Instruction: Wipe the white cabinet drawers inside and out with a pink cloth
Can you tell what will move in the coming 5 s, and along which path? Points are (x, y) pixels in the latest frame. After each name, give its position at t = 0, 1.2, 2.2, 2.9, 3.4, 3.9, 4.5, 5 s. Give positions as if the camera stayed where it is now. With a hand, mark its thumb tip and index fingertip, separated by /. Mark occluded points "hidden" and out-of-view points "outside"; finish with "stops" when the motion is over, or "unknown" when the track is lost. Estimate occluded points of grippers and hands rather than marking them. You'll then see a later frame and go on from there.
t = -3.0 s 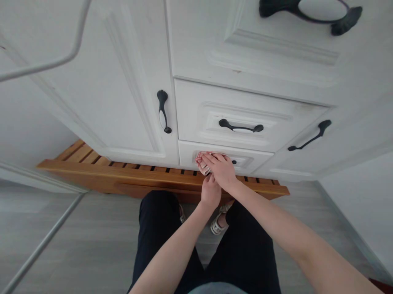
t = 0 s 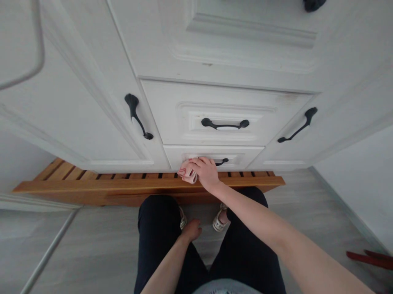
pink cloth: (189, 171) (209, 165) (212, 162) (220, 165) (189, 178) (184, 170) (227, 172) (249, 148)
right hand: (191, 168)/(188, 164) (209, 166)/(213, 163) (212, 157)/(215, 160) (220, 164)/(224, 163) (189, 176)/(187, 171) (183, 174)/(177, 175) (228, 173)/(222, 174) (243, 153)/(248, 147)

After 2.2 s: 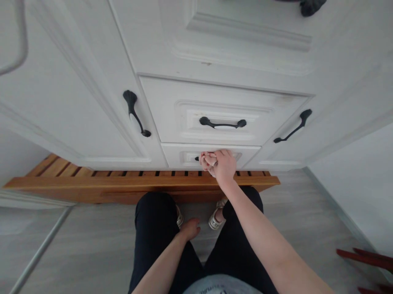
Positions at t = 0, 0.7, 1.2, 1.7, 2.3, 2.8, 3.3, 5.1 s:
pink cloth: (209, 162) (217, 165) (185, 177) (181, 170) (224, 172) (245, 148) (231, 170) (187, 166)
right hand: (208, 157)/(212, 160) (217, 164)/(220, 163) (185, 175)/(184, 171) (180, 173)/(174, 175) (224, 173)/(219, 174) (239, 153)/(244, 148) (230, 168)/(229, 164) (185, 170)/(183, 163)

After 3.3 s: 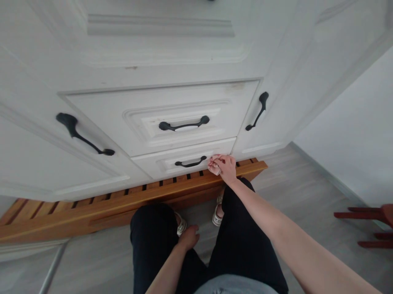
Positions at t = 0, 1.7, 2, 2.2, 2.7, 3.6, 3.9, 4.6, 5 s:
pink cloth: (216, 165) (167, 173) (194, 172) (216, 159) (209, 170) (208, 170) (225, 156) (220, 197) (229, 210)
right hand: (214, 163)/(213, 160) (166, 178)/(162, 171) (193, 172)/(192, 173) (215, 160)/(213, 158) (212, 175)/(205, 169) (206, 171)/(205, 171) (225, 157)/(223, 157) (224, 190)/(221, 185) (233, 197)/(223, 197)

